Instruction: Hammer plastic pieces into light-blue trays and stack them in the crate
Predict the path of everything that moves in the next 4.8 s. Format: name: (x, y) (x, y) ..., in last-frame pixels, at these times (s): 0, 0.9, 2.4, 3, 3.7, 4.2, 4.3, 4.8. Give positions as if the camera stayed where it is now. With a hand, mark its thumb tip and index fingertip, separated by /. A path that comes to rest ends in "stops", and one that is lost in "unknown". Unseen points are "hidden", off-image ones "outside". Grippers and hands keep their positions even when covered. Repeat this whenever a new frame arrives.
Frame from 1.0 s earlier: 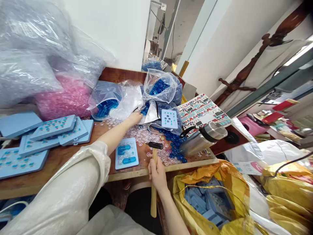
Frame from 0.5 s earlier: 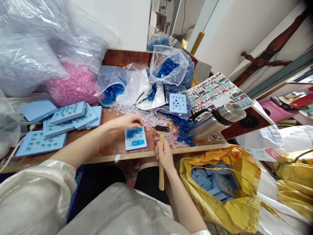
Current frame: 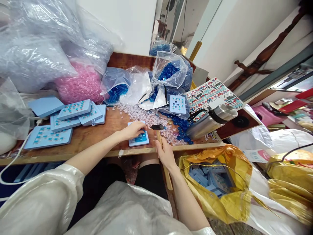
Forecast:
wooden-handled hammer: (162, 148) (155, 148) (151, 149) (151, 151) (154, 152) stops
light-blue tray with blue pieces: (138, 134) (138, 133) (11, 227) hidden hidden hidden hidden hidden
light-blue tray with teal studs: (75, 109) (75, 109) (75, 109) (75, 109) (117, 133) (135, 136) stops
left hand: (144, 132)/(145, 132) (148, 141)/(146, 127) (12, 229)/(3, 233) (72, 180)/(83, 168) (125, 142)/(124, 134) (137, 137)/(137, 132) (138, 135)/(138, 133) (132, 121)/(134, 120)
right hand: (156, 141)/(154, 137) (152, 134)/(149, 136) (144, 139)/(146, 137) (145, 138)/(146, 140) (148, 139)/(147, 138) stops

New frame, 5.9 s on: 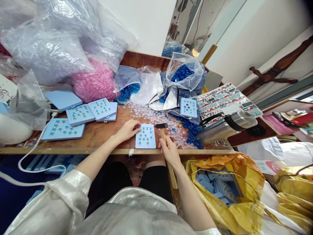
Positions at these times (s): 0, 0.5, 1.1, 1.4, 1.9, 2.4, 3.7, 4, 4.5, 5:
wooden-handled hammer: (167, 150) (161, 144) (165, 148) (158, 143) (167, 148) (167, 147) (168, 149) (163, 144) (169, 150) (168, 150)
left hand: (141, 129)/(141, 128) (136, 121)/(137, 117) (144, 129)/(146, 123) (143, 130)/(146, 122) (138, 118)/(140, 118) (148, 128)/(149, 127) (151, 128)/(152, 125) (150, 130)/(153, 125) (140, 116)/(142, 116) (133, 125)/(133, 124)
right hand: (162, 138)/(158, 137) (155, 135)/(153, 137) (160, 139)/(158, 139) (153, 136)/(153, 137) (162, 138)/(159, 138) (162, 138)/(160, 139) (163, 136)/(160, 138) (159, 136)/(158, 138) (165, 138)/(160, 138) (164, 139)/(160, 138)

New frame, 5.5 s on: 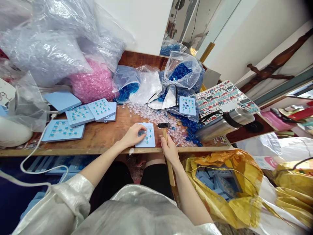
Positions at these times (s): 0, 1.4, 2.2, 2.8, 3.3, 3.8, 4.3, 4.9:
left hand: (144, 133)/(145, 131) (150, 121)/(152, 122) (135, 122)/(136, 124) (128, 120)/(130, 115) (132, 113)/(133, 112) (148, 130)/(151, 130) (148, 133)/(150, 131) (123, 128)/(126, 125)

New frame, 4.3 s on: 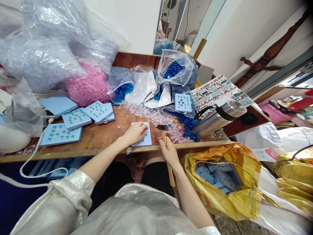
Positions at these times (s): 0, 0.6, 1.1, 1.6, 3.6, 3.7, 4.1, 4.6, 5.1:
wooden-handled hammer: (167, 150) (167, 150) (166, 150) (166, 150) hidden hidden (165, 150) (162, 153) (151, 149)
left hand: (144, 131)/(146, 130) (120, 128)/(122, 125) (118, 126)/(120, 125) (123, 127)/(123, 125) (146, 134)/(149, 130) (148, 135)/(150, 131) (148, 136)/(149, 129) (134, 136)/(134, 129) (135, 137)/(136, 130)

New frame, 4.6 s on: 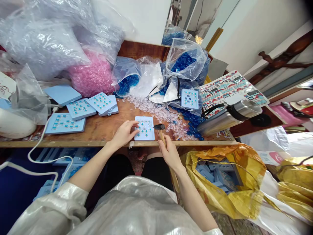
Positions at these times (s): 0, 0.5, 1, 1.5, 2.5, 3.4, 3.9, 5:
wooden-handled hammer: (166, 149) (155, 144) (167, 143) (169, 148) (161, 148) (157, 145) (167, 150) (161, 144)
left hand: (138, 130)/(138, 124) (139, 132)/(140, 125) (136, 116)/(138, 113) (132, 111)/(133, 110) (139, 132)/(140, 132) (138, 133)/(140, 127) (136, 122)/(138, 119) (139, 132)/(139, 130)
right hand: (160, 141)/(159, 137) (148, 140)/(147, 136) (162, 136)/(160, 131) (164, 140)/(162, 136) (156, 141)/(154, 136) (150, 139)/(149, 136) (162, 139)/(159, 136) (153, 138)/(151, 134)

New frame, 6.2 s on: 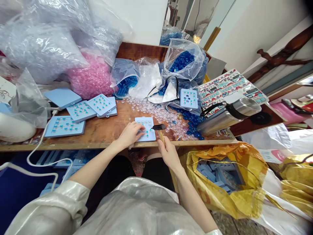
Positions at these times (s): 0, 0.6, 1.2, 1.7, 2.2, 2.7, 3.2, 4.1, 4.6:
wooden-handled hammer: (164, 148) (162, 146) (174, 148) (173, 148) (172, 150) (163, 147) (165, 146) (168, 148) (169, 148)
left hand: (144, 134)/(144, 131) (145, 133)/(143, 130) (155, 124)/(157, 122) (152, 126)/(154, 124) (148, 132)/(149, 131) (145, 133)/(149, 127) (144, 134)/(151, 121) (135, 114)/(138, 109) (133, 113)/(134, 112)
right hand: (160, 141)/(157, 138) (156, 140)/(154, 134) (171, 135)/(168, 133) (170, 137)/(166, 135) (167, 138)/(164, 135) (158, 140)/(156, 139) (159, 139)/(155, 138) (165, 135)/(161, 134) (165, 136)/(161, 134)

